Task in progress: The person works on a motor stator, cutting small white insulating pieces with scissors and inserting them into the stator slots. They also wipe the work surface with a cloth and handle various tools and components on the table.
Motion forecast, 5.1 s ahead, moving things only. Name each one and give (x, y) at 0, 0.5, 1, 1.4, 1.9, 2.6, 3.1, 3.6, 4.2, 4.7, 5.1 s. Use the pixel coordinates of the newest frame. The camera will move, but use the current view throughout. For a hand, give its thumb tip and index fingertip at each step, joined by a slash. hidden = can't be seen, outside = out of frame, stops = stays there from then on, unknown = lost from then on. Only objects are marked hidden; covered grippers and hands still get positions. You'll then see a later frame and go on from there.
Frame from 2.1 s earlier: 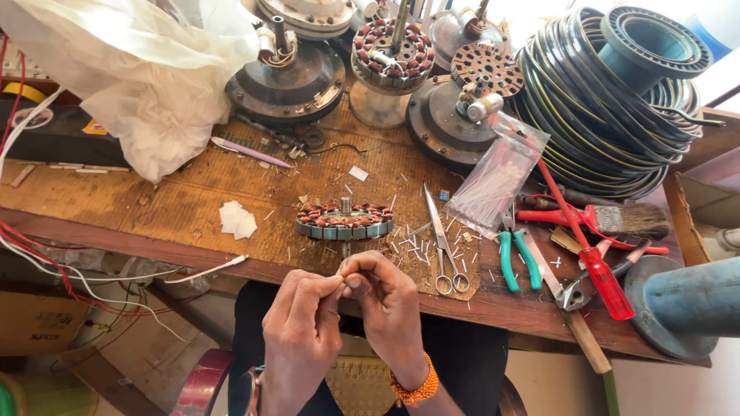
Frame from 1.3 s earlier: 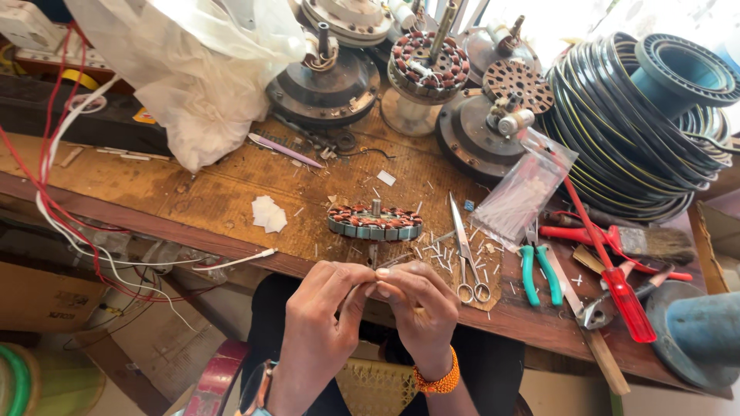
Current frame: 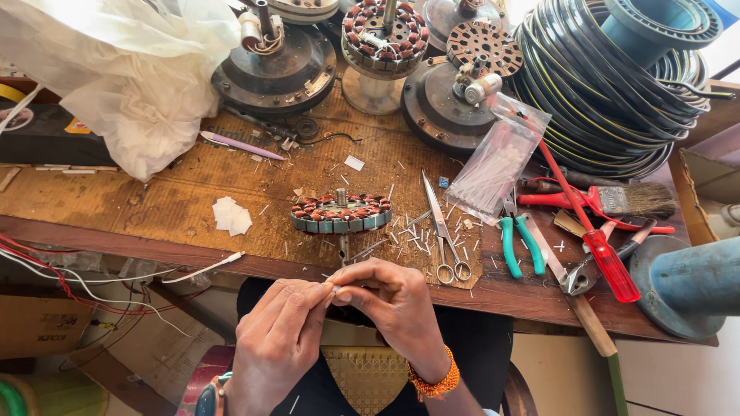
small white insulating piece: (335, 289) (325, 279) (330, 285) (345, 326) (370, 286) (402, 235) (354, 240) (349, 246) (381, 243) (360, 252) (362, 238)
left hand: (325, 296)/(322, 285) (315, 284)/(316, 274) (327, 291)/(324, 271) (342, 335)/(345, 315) (342, 313)/(334, 307) (359, 229)/(356, 154) (349, 233)/(349, 172) (345, 229)/(346, 189) (350, 238)/(349, 200) (350, 238)/(348, 201) (352, 231)/(359, 193)
right hand: (341, 293)/(338, 279) (330, 281)/(327, 273) (335, 286)/(341, 275) (358, 312)/(353, 311) (347, 303)/(346, 305) (407, 235)/(413, 232) (363, 238)/(362, 238) (357, 245)/(358, 244) (376, 247)/(384, 242) (364, 250)/(368, 248) (366, 244)/(374, 241)

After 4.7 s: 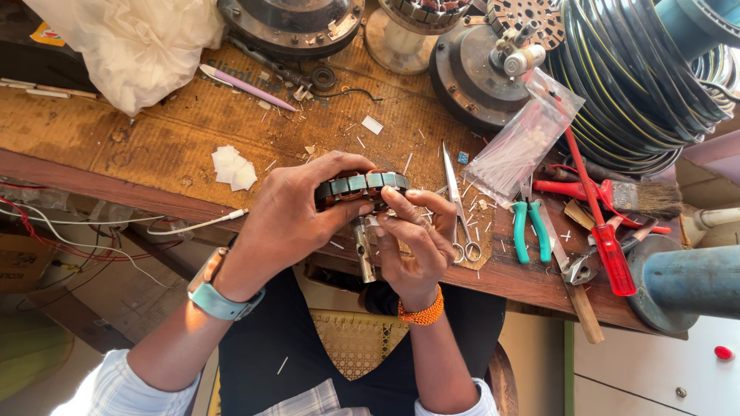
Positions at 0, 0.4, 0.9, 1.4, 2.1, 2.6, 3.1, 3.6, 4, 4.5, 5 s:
copper-wound stator with blue-gray rim and metal shaft: (362, 190) (367, 183) (363, 174) (367, 176) (371, 185) (375, 187) (374, 188) (378, 192) (379, 187) (369, 187) (367, 190)
small white insulating piece: (372, 221) (378, 206) (372, 210) (397, 169) (400, 183) (405, 185) (402, 187) (405, 195) (396, 190) (385, 194) (380, 195)
left hand: (369, 206)/(371, 166) (371, 198)/(384, 158) (371, 183)/(378, 155) (373, 183)/(381, 151) (389, 194)/(394, 163) (394, 198)/(395, 165) (390, 198)/(391, 169) (393, 204)/(397, 174) (391, 197)/(396, 166) (378, 200)/(382, 172) (379, 203)/(383, 171)
right hand: (376, 219)/(383, 218) (382, 214)/(391, 211) (374, 204)/(384, 207) (400, 172)/(411, 164) (404, 186)/(405, 179) (412, 190)/(416, 177) (410, 190)/(415, 182) (411, 197)/(416, 192) (410, 194)/(407, 186) (398, 195)/(399, 188) (391, 202)/(392, 191)

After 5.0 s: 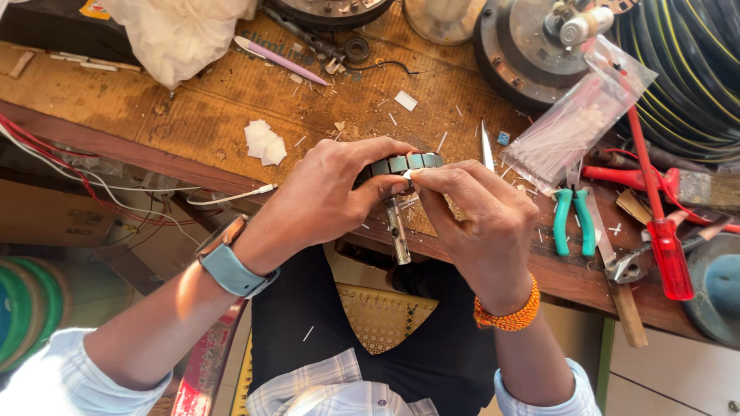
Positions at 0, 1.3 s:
copper-wound stator with blue-gray rim and metal shaft: (395, 169) (415, 158)
small white insulating piece: (408, 174) (430, 164)
left hand: (407, 183)/(414, 149) (426, 173)/(426, 142)
right hand: (420, 182)/(421, 171) (436, 172)/(436, 162)

